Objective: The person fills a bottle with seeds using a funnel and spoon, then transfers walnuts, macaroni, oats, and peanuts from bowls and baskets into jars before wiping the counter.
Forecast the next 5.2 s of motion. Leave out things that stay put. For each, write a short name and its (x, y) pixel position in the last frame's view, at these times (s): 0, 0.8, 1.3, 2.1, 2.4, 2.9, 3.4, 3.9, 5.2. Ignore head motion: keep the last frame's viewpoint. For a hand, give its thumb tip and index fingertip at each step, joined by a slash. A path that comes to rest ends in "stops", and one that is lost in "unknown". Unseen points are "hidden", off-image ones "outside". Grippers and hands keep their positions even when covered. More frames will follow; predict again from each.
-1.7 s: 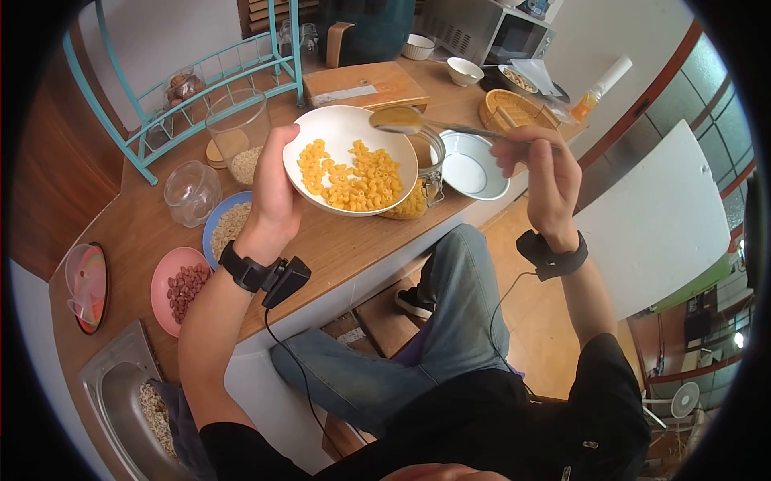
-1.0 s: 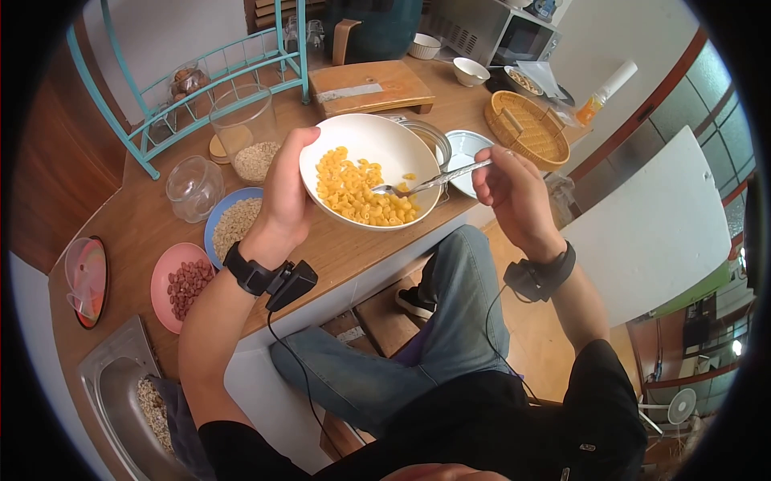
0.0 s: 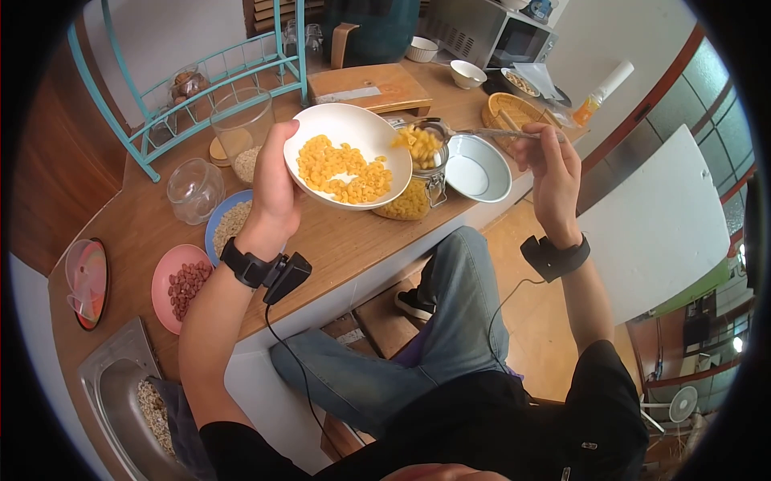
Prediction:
white shallow bowl: (348, 156) (363, 160) (374, 175) (353, 148) (355, 134) (365, 118) (377, 118) (380, 113) (397, 113)
metal spoon: (482, 132) (430, 132) (420, 186) (476, 120) (464, 128) (476, 134) (492, 149) (501, 161) (497, 180)
left hand: (291, 122)/(323, 122) (299, 123)/(337, 121) (319, 130)/(352, 137) (295, 121)/(319, 128) (304, 117)/(308, 134) (334, 93)/(320, 108) (379, 95)/(353, 99) (397, 101)/(370, 92) (431, 119)/(406, 92)
right hand: (549, 130)/(522, 128) (519, 134)/(489, 132) (488, 159)/(466, 166) (549, 135)/(523, 126) (552, 149)/(523, 138) (535, 154)/(508, 146) (531, 175)/(511, 168) (527, 192)/(520, 183) (512, 212)/(520, 202)

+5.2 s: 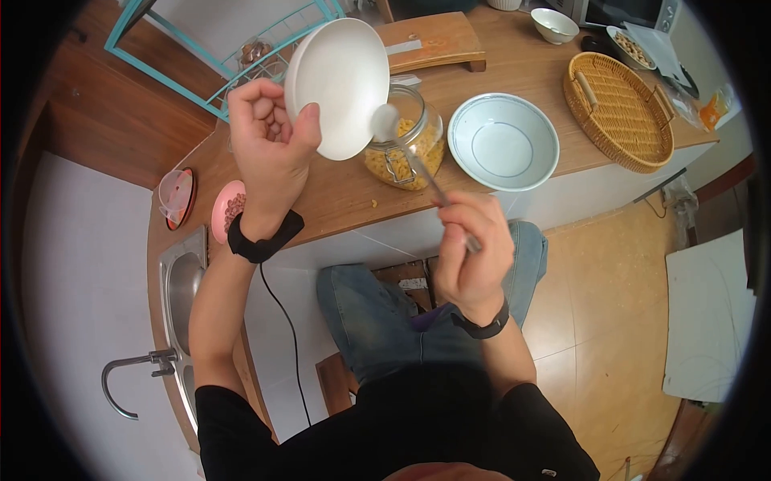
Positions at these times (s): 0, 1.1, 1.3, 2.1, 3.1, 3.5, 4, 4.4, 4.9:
white shallow bowl: (339, 88) (347, 244) (354, 257) (537, 74) (516, 79) stops
metal spoon: (422, 171) (367, 242) (381, 252) (562, 83) (535, 85) stops
round glass jar lid: (405, 82) (405, 82) (405, 82) (405, 82) (389, 69) (382, 58) (398, 106) (418, 108) (416, 116)
left hand: (314, 105)/(279, 87) (293, 259)/(300, 244) (298, 266)/(309, 247) (386, 222)/(345, 178) (368, 70)/(379, 68) (347, 66)/(351, 40) (372, 153)/(384, 115) (404, 98)/(412, 87) (422, 93)/(418, 100)
right hand: (452, 218)/(454, 209) (399, 225)/(398, 221) (392, 247)/(394, 222) (567, 93)/(569, 84) (552, 91)/(552, 114) (567, 92)/(554, 108) (566, 90)/(551, 107) (559, 89)/(543, 112) (443, 156)/(453, 157)

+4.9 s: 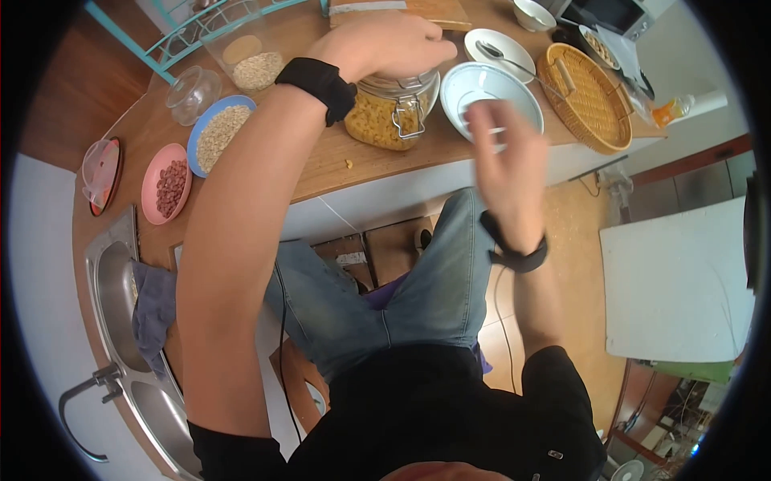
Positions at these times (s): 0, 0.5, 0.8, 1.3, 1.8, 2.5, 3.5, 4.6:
glass clip-top macaroni jar: (390, 106) (391, 109) (391, 114) (391, 112) (394, 110) (390, 111) (336, 103) outside
round glass jar lid: (398, 75) (403, 78) (398, 82) (394, 80) (403, 73) (408, 66) (330, 49) outside
left hand: (441, 46)/(424, 53) (443, 42)/(413, 54) (434, 42)/(411, 47) (423, 45)/(410, 45) (423, 38)/(408, 40) (443, 51)/(424, 37) (347, 88)/(343, 16) outside
right hand: (473, 111)/(475, 114) (433, 119)/(411, 132) (410, 93)/(407, 107) (416, 71)/(421, 78) (414, 121)/(447, 84) (387, 134)/(435, 92) (406, 121)/(392, 86) (386, 103)/(387, 93)

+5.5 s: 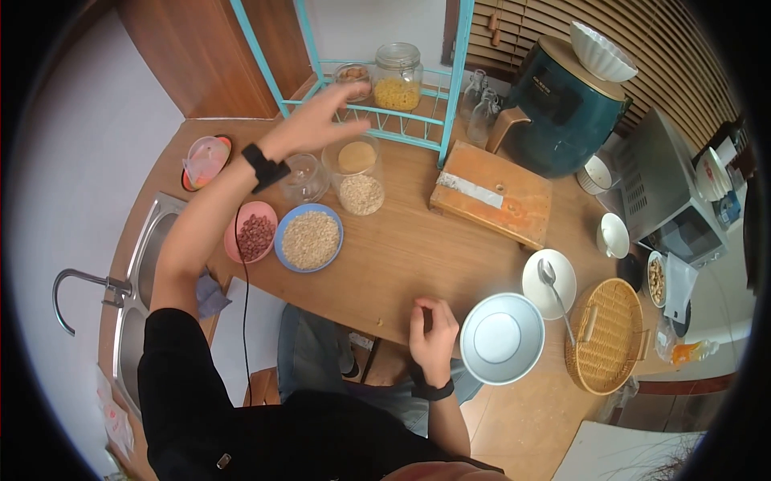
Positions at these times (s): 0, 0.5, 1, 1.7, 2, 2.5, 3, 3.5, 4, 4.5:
metal spoon: (558, 298) (558, 298) (558, 298) (558, 298) (558, 298) (558, 298) (579, 315) (397, 358) (378, 317) (434, 293)
tall clear oats jar: (355, 174) (390, 224) (407, 290) stops
blue bowl of oats: (308, 238) (308, 238) (308, 238) (316, 253) (341, 276) (356, 265) (354, 264) (328, 269) (332, 261) (375, 231)
left hand: (367, 128)/(368, 87) (392, 249)/(400, 175) (361, 300)/(346, 250) (313, 299)/(304, 296) (318, 313)/(310, 307) (306, 271)/(304, 261) (305, 268)/(305, 268) (270, 282)/(276, 276) (259, 288)/(274, 273) (304, 265)/(315, 246)
right hand: (421, 309)/(422, 304) (420, 314)/(423, 309) (415, 359)/(441, 342) (537, 380)/(551, 366) (552, 345)/(569, 326) (570, 330)/(581, 315) (605, 367)/(622, 348) (437, 410)/(457, 416) (406, 369)/(415, 350) (476, 351)/(470, 327)

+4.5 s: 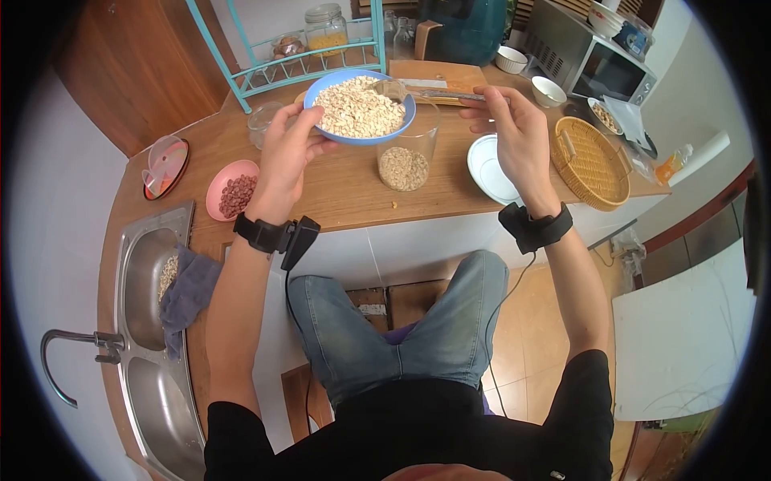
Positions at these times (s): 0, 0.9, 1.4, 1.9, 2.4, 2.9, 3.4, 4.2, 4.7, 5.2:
metal spoon: (434, 94) (449, 89) (433, 99) (431, 86) (454, 93) (456, 74) (418, 95) (417, 101) (389, 113) (424, 115)
blue bowl of oats: (359, 107) (373, 97) (366, 103) (344, 125) (331, 133) (345, 124) (344, 120) (355, 125) (317, 135) (363, 137)
left hand: (319, 106)/(319, 105) (332, 86)/(340, 89) (320, 96)/(331, 97) (289, 125)/(306, 124) (276, 132)/(294, 130) (289, 113)/(311, 113) (286, 109)/(311, 110) (297, 111)/(322, 111) (265, 118)/(291, 112) (305, 126)/(332, 126)
right hand: (491, 90)/(475, 93) (492, 85)/(477, 90) (475, 89)/(456, 96) (497, 75)/(478, 81) (510, 80)/(496, 87) (488, 73)/(481, 73) (468, 70)/(455, 84) (478, 77)/(462, 88) (427, 88)/(413, 106) (467, 93)/(452, 104)

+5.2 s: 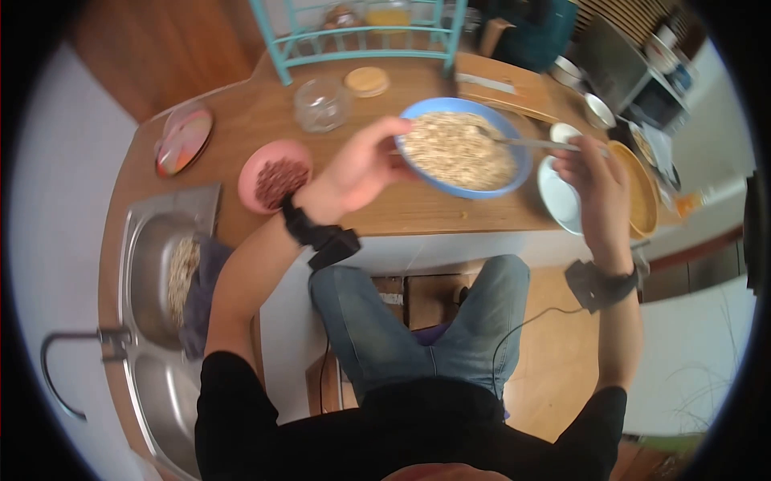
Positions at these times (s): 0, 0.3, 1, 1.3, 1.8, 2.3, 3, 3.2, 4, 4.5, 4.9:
metal spoon: (536, 143) (564, 143) (539, 136) (562, 109) (578, 122) (523, 120) (560, 108) (570, 120) (510, 121) (518, 127) (557, 110)
blue bowl of oats: (463, 148) (504, 145) (484, 136) (468, 120) (451, 108) (463, 118) (459, 116) (444, 103) (470, 128) (473, 131) (450, 112)
left hand: (401, 123)/(426, 128) (444, 112)/(467, 121) (425, 104)/(448, 111) (408, 91)/(428, 96) (394, 88)/(409, 89) (406, 94)/(423, 96) (403, 93)/(418, 97) (391, 87)/(403, 90) (410, 96)/(427, 102) (416, 100)/(435, 106) (397, 91)/(413, 95)
right hand: (590, 140)/(568, 141) (620, 145)/(600, 143) (606, 139)/(587, 142) (628, 125)/(610, 123) (631, 139)/(613, 129) (586, 122)/(565, 125) (623, 124)/(606, 122) (626, 130)/(610, 129) (571, 132)/(547, 130) (580, 132)/(561, 132) (619, 127)/(601, 124)

